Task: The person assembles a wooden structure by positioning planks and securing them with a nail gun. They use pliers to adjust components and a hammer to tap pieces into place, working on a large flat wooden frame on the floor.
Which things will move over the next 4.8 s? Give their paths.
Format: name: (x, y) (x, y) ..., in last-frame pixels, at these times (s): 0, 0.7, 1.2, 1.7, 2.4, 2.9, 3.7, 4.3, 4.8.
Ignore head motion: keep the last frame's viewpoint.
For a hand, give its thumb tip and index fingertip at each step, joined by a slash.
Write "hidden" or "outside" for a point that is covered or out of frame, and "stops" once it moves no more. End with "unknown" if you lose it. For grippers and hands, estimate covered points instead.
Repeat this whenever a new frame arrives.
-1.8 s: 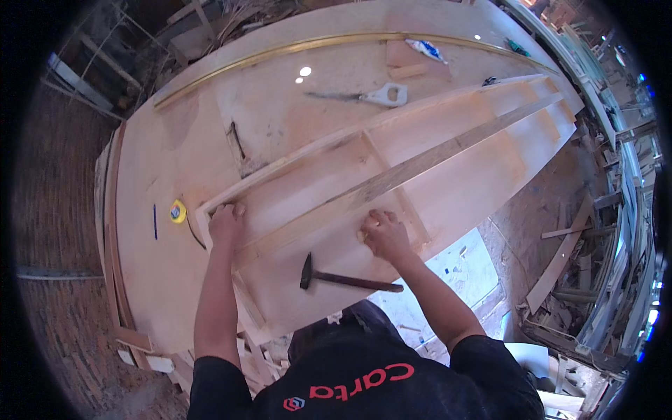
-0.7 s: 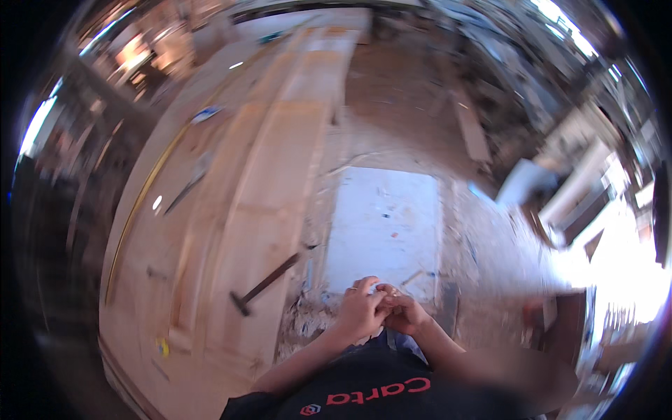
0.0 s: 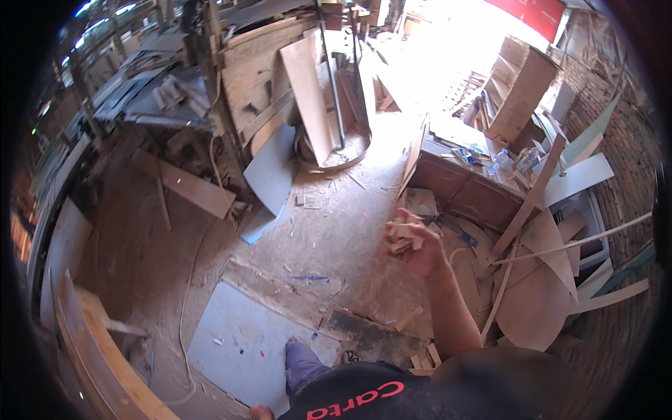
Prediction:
bunch of small wood offcuts: (403, 237) (458, 49) (464, 5) hidden hidden hidden hidden hidden hidden
left hand: (268, 402)/(261, 405) (245, 189)/(242, 192) (258, 232)/(251, 236) (282, 270)/(283, 276) (287, 336)/(295, 341) (282, 382)/(289, 378) outside outside outside
right hand: (413, 228)/(400, 212) (363, 304)/(359, 311) (459, 5)/(460, 1) (339, 199)/(336, 199) (226, 221)/(229, 221) (137, 367)/(134, 364) (152, 418)/(151, 416) (105, 400)/(107, 403) (100, 407)/(98, 408)

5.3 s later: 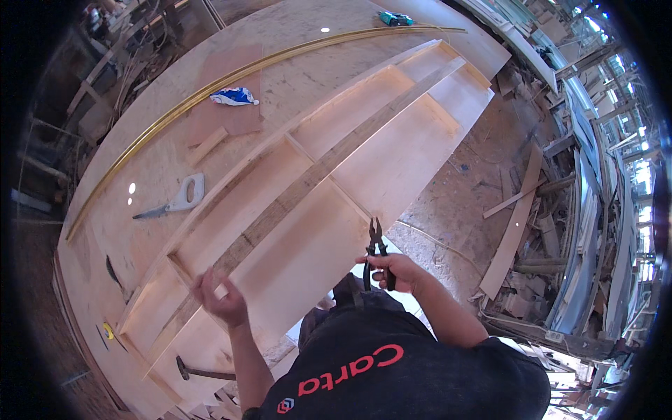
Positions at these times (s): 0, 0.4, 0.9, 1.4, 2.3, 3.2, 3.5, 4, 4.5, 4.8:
black pliers: (377, 252) (415, 186) (432, 94) (465, 117) (469, 93) (462, 89) (460, 88) (470, 88) (457, 86) (457, 85)
long narrow wooden plank: (304, 184) (304, 184) (346, 147) (346, 156) (387, 135) (385, 143) (382, 144) stops
left hand: (219, 276)/(210, 268) (297, 227)/(277, 212) (294, 217)/(275, 198) (280, 238)/(264, 219) (372, 171)/(353, 144) (370, 166)/(368, 150) (369, 164)/(365, 150) unknown
right hand: (369, 256)/(357, 261) (407, 191)/(406, 198) (435, 103)/(438, 106) (461, 122)/(454, 124) (467, 95)/(462, 98) (461, 85)/(457, 91) (457, 87)/(458, 93) (468, 86)/(465, 92) (457, 81)/(453, 87) (455, 79)/(454, 87)

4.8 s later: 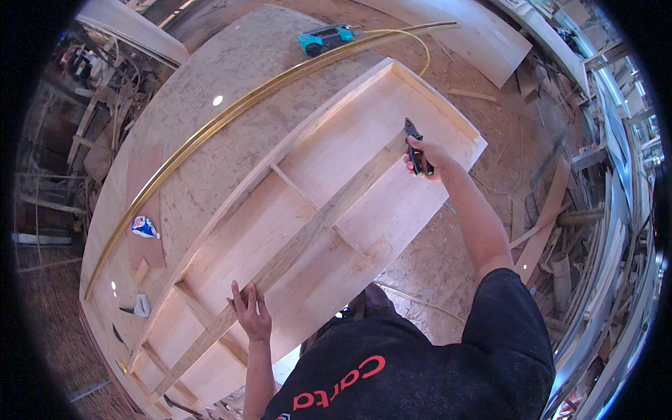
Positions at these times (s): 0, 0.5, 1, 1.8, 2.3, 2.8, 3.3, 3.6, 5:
black pliers: (416, 145) (410, 184) (465, 148) (429, 173) (429, 173) (429, 173) (433, 169) (432, 183) (224, 331)
left hand: (259, 297)/(252, 284) (264, 303)/(248, 286) (249, 324)/(236, 313) (236, 321)/(225, 309) (231, 327)/(220, 315) (224, 333)/(210, 321) (227, 339)/(210, 331) (233, 356)/(216, 352) (257, 410)/(251, 410)
right hand: (408, 138)/(407, 152) (399, 196)/(405, 192) (464, 161)/(465, 165) (475, 146)/(479, 141) (472, 143)/(474, 141) (487, 140)/(488, 139) (431, 185)/(443, 170) (431, 196)/(425, 188) (226, 354)/(227, 344)

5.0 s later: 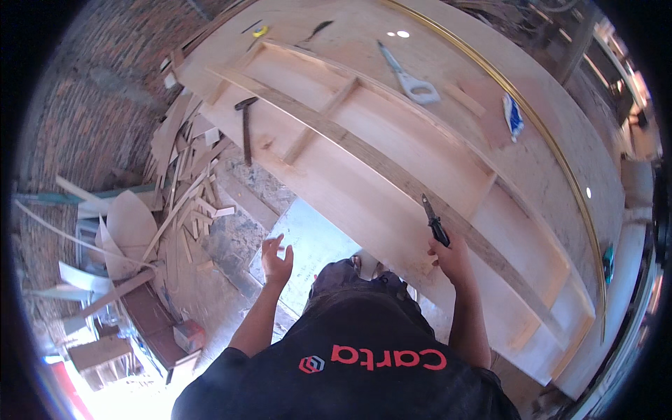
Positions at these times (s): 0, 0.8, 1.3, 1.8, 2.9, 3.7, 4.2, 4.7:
black pliers: (435, 222) (359, 137) (305, 104) (250, 86) (218, 97) (208, 92) (212, 98) (213, 92)
long narrow wooden plank: (404, 181) (404, 181) (404, 181) (404, 181) (404, 181) (404, 181) (257, 92) (255, 94)
left hand: (289, 248)/(285, 239) (240, 286)/(243, 285) (216, 254)/(219, 255) (209, 227)/(210, 231) (196, 80)/(200, 69) (234, 68)/(236, 75) (227, 81)/(230, 80) (227, 84)/(229, 80)
right hand: (432, 242)/(433, 235) (340, 148)/(354, 149) (287, 112)/(295, 113) (234, 85)/(237, 89) (203, 91)/(207, 92) (201, 83)/(199, 83) (200, 89)/(203, 92) (206, 83)/(206, 82)

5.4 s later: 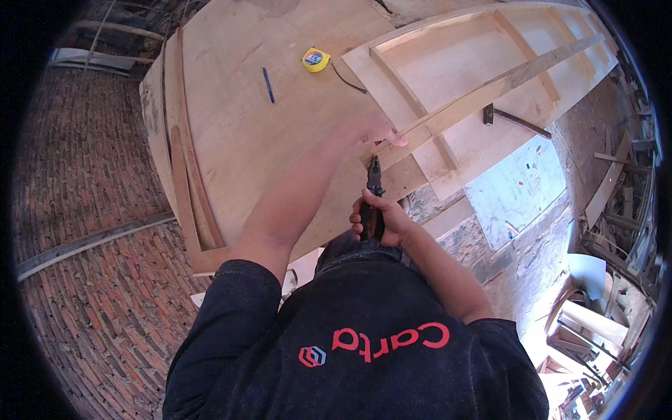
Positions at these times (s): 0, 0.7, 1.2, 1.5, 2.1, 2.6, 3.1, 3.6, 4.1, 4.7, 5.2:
black pliers: (373, 193) (364, 212) (364, 195) (363, 193) (359, 186) (370, 183) (323, 212) (288, 193) (286, 195) (403, 155) (522, 131)
left hand: (409, 147)/(401, 142) (402, 152)/(385, 149) (404, 152)/(381, 149) (403, 152)/(380, 146) (401, 150)/(378, 144) (402, 150)/(374, 144) (395, 136)/(380, 121) (352, 128)/(341, 125) (293, 217)/(269, 204) (401, 187)/(385, 158) (509, 152)/(504, 131)
right hand: (366, 188)/(359, 210) (360, 228)/(359, 232) (363, 193)/(342, 206) (357, 195)/(352, 213) (353, 185)/(343, 194) (360, 177)/(356, 199) (313, 221)/(322, 212) (416, 205)/(418, 208) (461, 157)/(457, 157) (465, 177)/(456, 158) (528, 144)/(511, 133)

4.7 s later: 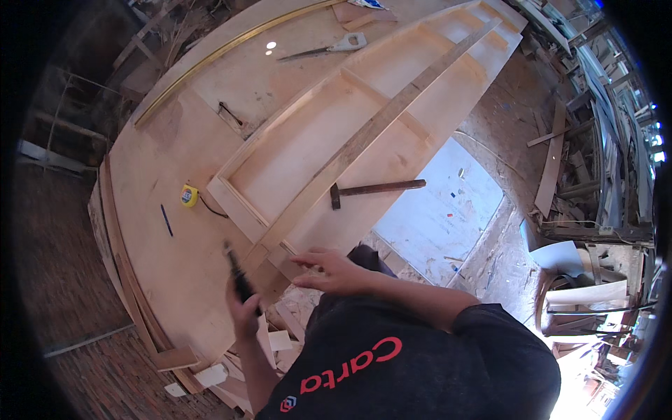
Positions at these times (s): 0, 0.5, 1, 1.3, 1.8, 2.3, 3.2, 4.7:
black pliers: (240, 278) (368, 204) (375, 176) (378, 167) (383, 159) (366, 188) (379, 144) (313, 120)
long narrow wooden plank: (380, 123) (380, 123) (380, 123) (387, 126) (382, 124) (374, 121) (380, 118) (406, 99)
left hand: (257, 297)/(245, 274) (360, 230)/(352, 210) (378, 209)/(366, 196) (325, 200)/(308, 188) (320, 212)/(309, 194) (347, 192)/(333, 182) (322, 213)/(313, 198) (304, 218)/(305, 204)
right hand: (298, 281)/(296, 261) (371, 220)/(356, 211) (373, 187)/(360, 190) (375, 183)/(365, 185) (385, 167)/(376, 168) (377, 199)/(367, 198) (397, 157)/(391, 137) (322, 128)/(324, 129)

